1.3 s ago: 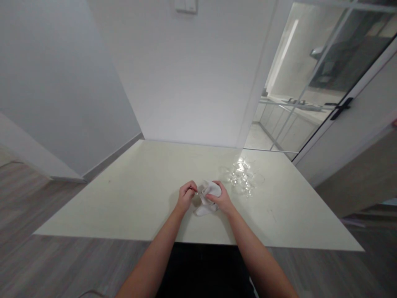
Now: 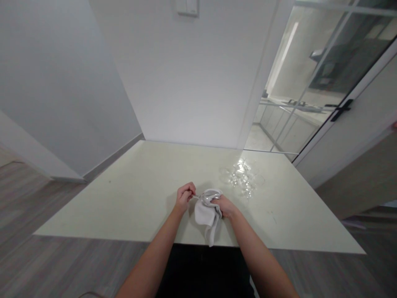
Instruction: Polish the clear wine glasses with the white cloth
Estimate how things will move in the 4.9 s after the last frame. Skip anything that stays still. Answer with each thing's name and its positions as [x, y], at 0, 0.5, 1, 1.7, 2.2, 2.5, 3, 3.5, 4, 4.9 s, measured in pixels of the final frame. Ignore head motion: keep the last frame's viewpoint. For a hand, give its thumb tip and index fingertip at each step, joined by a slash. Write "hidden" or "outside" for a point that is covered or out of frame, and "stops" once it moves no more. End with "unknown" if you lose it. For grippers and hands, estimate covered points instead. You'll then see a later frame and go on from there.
white cloth: [208, 214] [210, 215] [210, 214] [209, 200] [208, 199] [213, 199] [212, 200] [204, 209] [208, 215] [206, 202]
clear wine glass: [207, 198] [206, 198] [207, 197] [205, 189] [216, 186] [219, 182] [226, 182] [202, 188] [202, 188] [183, 181]
left hand: [192, 193]/[194, 196] [192, 192]/[194, 195] [192, 192]/[193, 195] [191, 186]/[194, 191] [207, 192]/[207, 192] [209, 195]/[211, 198] [197, 187]/[195, 187] [205, 192]/[204, 182] [201, 188]/[203, 181] [180, 178]/[180, 175]
right hand: [207, 202]/[205, 197] [207, 201]/[206, 198] [207, 197]/[205, 197] [219, 185]/[210, 184] [208, 192]/[207, 189] [216, 187]/[215, 185] [220, 184]/[218, 187] [202, 201]/[199, 198] [202, 204]/[199, 201] [213, 186]/[211, 184]

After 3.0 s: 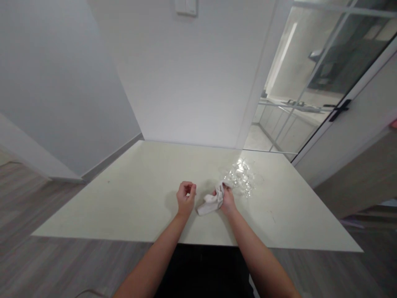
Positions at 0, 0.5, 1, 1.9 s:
white cloth: [212, 200] [203, 209] [207, 215] [206, 203]
clear wine glass: [226, 182] [201, 188] [202, 188] [183, 182]
left hand: [196, 187]/[194, 187] [205, 192]/[203, 183] [201, 188]/[203, 181] [180, 179]/[180, 175]
right hand: [219, 184]/[218, 187] [202, 202]/[199, 199] [201, 204]/[199, 201] [213, 186]/[211, 184]

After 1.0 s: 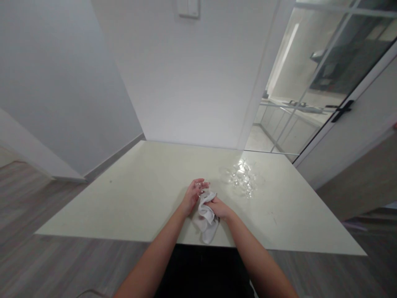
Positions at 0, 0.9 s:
white cloth: [207, 215] [206, 203]
clear wine glass: [202, 188] [183, 182]
left hand: [201, 188]/[203, 181] [180, 179]/[180, 175]
right hand: [201, 204]/[199, 201] [213, 187]/[211, 184]

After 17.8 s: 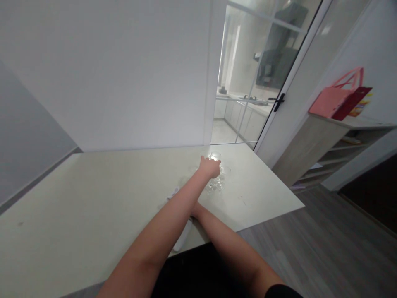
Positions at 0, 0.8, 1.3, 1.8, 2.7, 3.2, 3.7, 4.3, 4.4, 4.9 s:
white cloth: [182, 232] [179, 225] [177, 220] [177, 220] [177, 220] [179, 227] [181, 233] [183, 233] [182, 232] [176, 224]
bunch of clear wine glasses: [211, 172] [197, 181] [151, 177] [108, 188] [102, 187] stops
bunch of clear wine glasses: hidden [212, 175] [212, 175] [212, 175] [212, 175] [212, 175] [212, 175] [211, 171] [209, 172] [148, 187]
left hand: [217, 169]/[218, 165] [200, 169]/[203, 169] [144, 167]/[146, 165] [106, 177]/[104, 175] [169, 169]/[159, 161] [225, 182]/[224, 173] [218, 175]/[218, 166] [213, 163]/[214, 160] [210, 162]/[212, 161] [147, 179]/[147, 177]

